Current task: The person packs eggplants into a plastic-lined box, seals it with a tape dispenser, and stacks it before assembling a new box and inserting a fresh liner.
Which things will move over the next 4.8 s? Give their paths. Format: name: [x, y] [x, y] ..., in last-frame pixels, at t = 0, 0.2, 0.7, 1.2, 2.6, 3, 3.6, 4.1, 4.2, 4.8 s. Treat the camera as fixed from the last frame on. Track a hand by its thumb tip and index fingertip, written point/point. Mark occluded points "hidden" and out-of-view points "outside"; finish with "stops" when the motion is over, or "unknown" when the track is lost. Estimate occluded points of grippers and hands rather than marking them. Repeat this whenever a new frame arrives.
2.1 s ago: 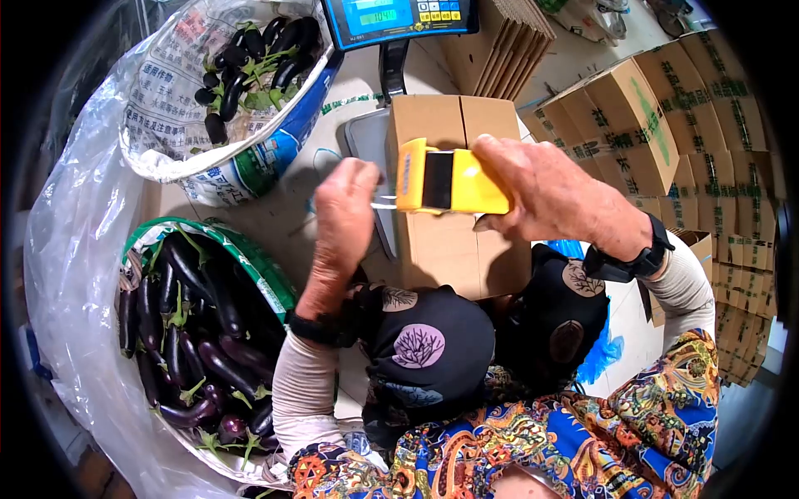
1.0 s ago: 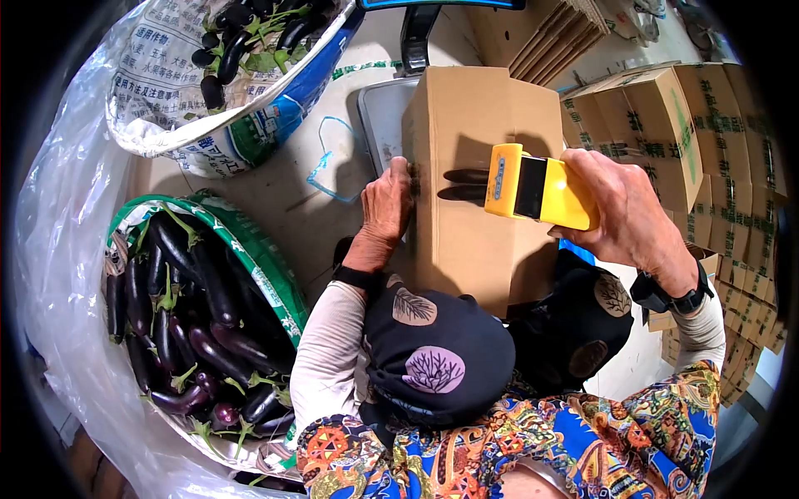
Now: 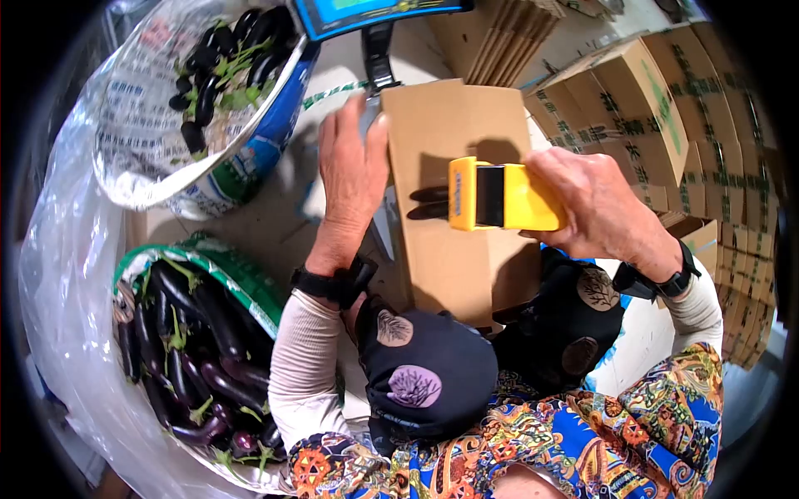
yellow tape dispenser: [502, 196] [504, 198] [500, 201] [564, 208] [428, 187] [498, 189] [539, 208] [521, 209] [523, 210] [478, 187]
packed cardboard box with green print: [464, 206] [475, 207] [460, 231] [453, 212] [424, 207] [414, 191] [408, 192] [406, 199] [411, 199] [447, 212]
left hand: [387, 125]/[368, 99] [469, 116]/[458, 74] [459, 111]/[448, 85] [451, 117]/[447, 97] [367, 155]/[366, 147] [360, 147]/[346, 138] [352, 150]/[352, 147] [355, 158]/[371, 175] [362, 156]/[380, 175] [381, 148]/[386, 146]
right hand: [534, 225]/[532, 170] [544, 218]/[542, 171] [537, 214]/[529, 169] [582, 228]/[580, 190] [474, 203]/[463, 167] [529, 209]/[534, 173] [550, 232]/[558, 199] [522, 229]/[529, 198] [525, 228]/[533, 199] [525, 204]/[526, 164]

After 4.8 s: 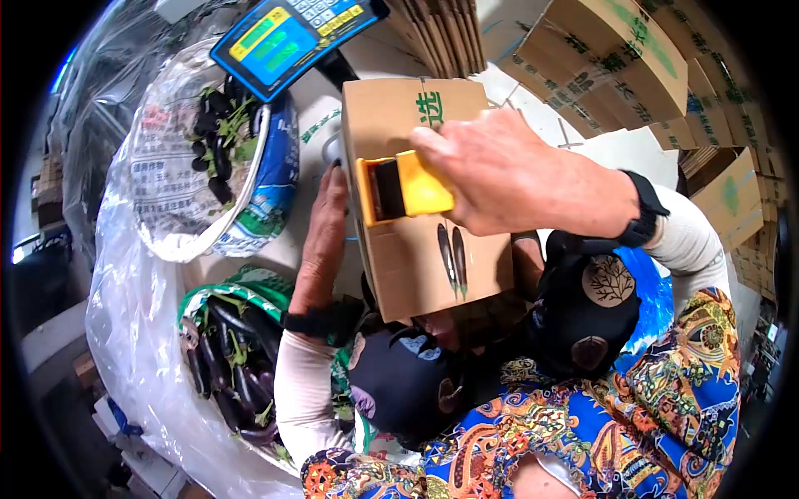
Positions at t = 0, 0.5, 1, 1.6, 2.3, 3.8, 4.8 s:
yellow tape dispenser: [402, 186] [373, 191] [513, 181] [555, 196] [494, 185] [471, 161] [527, 109]
packed cardboard box with green print: [427, 206] [395, 212] [359, 201] [360, 203] [359, 208] [421, 235] [404, 171]
left hand: [338, 172]/[353, 165] [333, 188]/[331, 176] [306, 188]/[315, 194] [306, 182]/[320, 194] [306, 184]/[319, 191] [380, 262]/[402, 267] [288, 190]/[299, 187]
right hand: [458, 185]/[444, 148] [432, 192]/[402, 147] [530, 204]/[535, 170] [563, 213]/[567, 185] [515, 201]/[506, 178] [465, 137]/[453, 140] [539, 92]/[501, 79]

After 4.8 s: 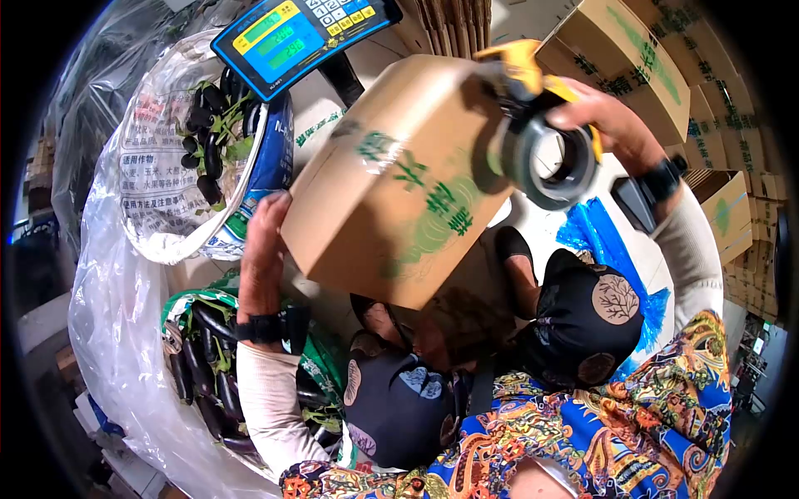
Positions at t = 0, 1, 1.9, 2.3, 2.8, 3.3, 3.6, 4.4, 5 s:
yellow tape dispenser: [539, 131] [522, 151] [462, 167] [484, 168] [485, 170] [498, 171] [507, 171] [506, 173] [457, 181]
packed cardboard box with green print: [399, 181] [447, 196] [459, 194] [459, 194] [459, 194] [459, 194] [459, 194] [459, 194] [450, 213]
left hand: [284, 195]/[295, 192] [323, 154]/[336, 136] [374, 179]/[390, 187] [258, 235]/[270, 241] [297, 225]/[303, 227] [345, 215]/[352, 219] [362, 207]/[363, 211] [350, 182]/[344, 173] [385, 161]/[345, 131]
right hand: [555, 116]/[515, 98] [533, 207]/[527, 130] [473, 230]/[462, 152] [500, 214]/[495, 160] [498, 206]/[480, 155] [486, 210]/[474, 167] [487, 214]/[474, 168] [489, 215]/[476, 166] [487, 208]/[472, 159]

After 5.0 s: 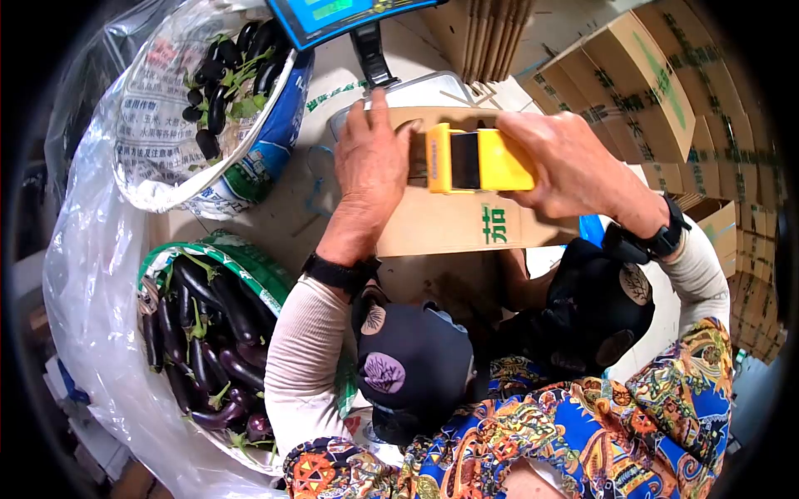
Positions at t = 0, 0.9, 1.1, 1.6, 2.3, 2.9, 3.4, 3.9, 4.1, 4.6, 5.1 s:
yellow tape dispenser: [478, 160] [588, 186] [582, 192] [552, 220] [549, 220] [552, 233] [591, 237] stops
packed cardboard box with green print: [462, 193] [488, 186] [485, 182] [473, 194] [478, 196] [474, 200] [485, 203] [608, 165] [691, 140] [715, 89] [707, 83]
left hand: [411, 128]/[376, 91] [391, 125]/[365, 95] [381, 126]/[358, 97] [353, 123]/[329, 95] [365, 119]/[336, 93] [356, 124]/[347, 121] [364, 171]/[396, 177] [463, 81]/[474, 103] [605, 2]/[585, 25] [668, 33]/[643, 23] [654, 46]/[637, 8]
right hand: [513, 185]/[508, 135] [607, 211]/[613, 176] [595, 214]/[605, 184] [565, 235]/[572, 204] [572, 235]/[572, 215] [565, 252]/[571, 231] [564, 177]/[525, 181] [652, 205]/[617, 189] [704, 206]/[683, 185] [713, 173]/[714, 172] [706, 154]/[714, 149]

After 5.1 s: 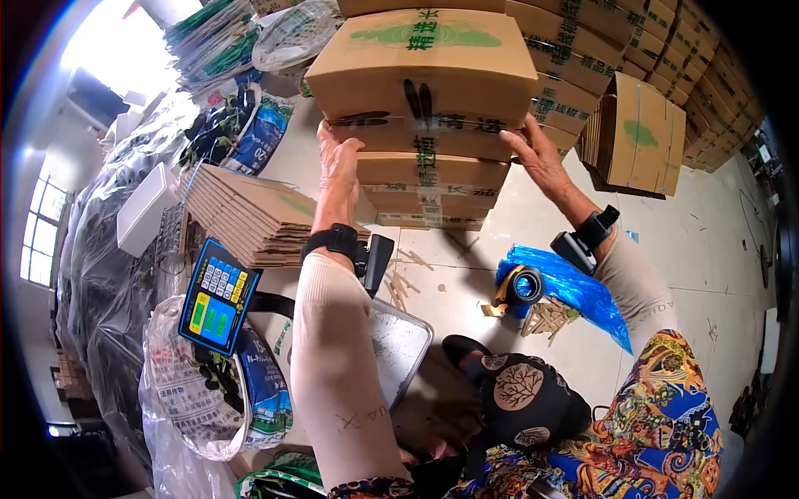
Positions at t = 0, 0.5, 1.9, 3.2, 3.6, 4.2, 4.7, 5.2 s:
packed cardboard box with green print: [422, 85] [424, 107] stops
empty folding cardboard box: [268, 200] [268, 200] [333, 214] [338, 409] [344, 399] [339, 380] [352, 385] [345, 402]
left hand: [361, 140]/[333, 117] [362, 247]/[369, 232] [372, 473]/[372, 447] [218, 393]/[200, 388] [231, 418]/[199, 397] [260, 469]/[256, 464] [318, 447]/[308, 442] [283, 424]/[292, 429]
right hand: [503, 133]/[515, 104] [459, 244]/[461, 239] [356, 224]/[363, 213] [409, 456]/[407, 428] [392, 419]/[404, 403] [268, 353]/[275, 331] [279, 368]/[288, 343] [338, 416]/[324, 397]

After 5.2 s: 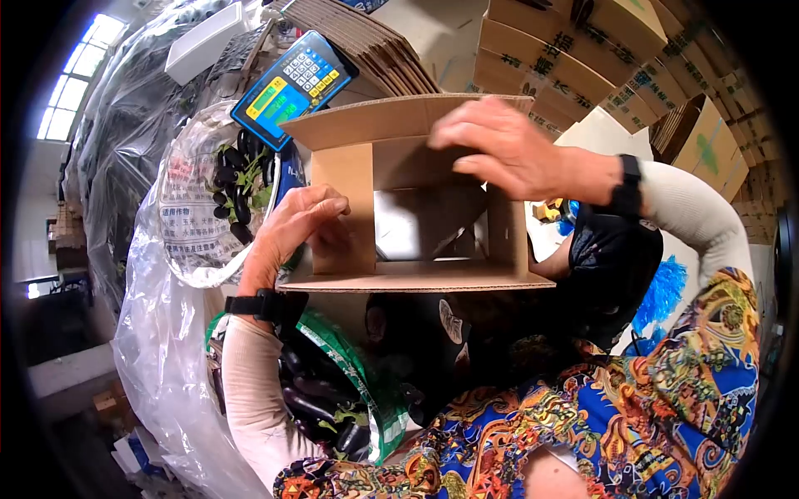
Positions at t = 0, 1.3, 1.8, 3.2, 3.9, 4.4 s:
yellow tape dispenser: [551, 210] hidden hidden [581, 231] [612, 148] [426, 128]
empty folding cardboard box: [418, 202] [411, 200] [425, 202] [410, 221] [406, 204] [415, 211]
left hand: [343, 200]/[344, 216] [271, 182]/[300, 170] [330, 158]/[330, 148] [296, 175]/[294, 169] [303, 172]/[304, 162] [319, 170]/[318, 156]
right hand: [459, 165]/[447, 145] [424, 232]/[404, 165] [429, 220]/[406, 170] [591, 232]/[597, 214] [632, 158]/[604, 133] [454, 187]/[440, 108]

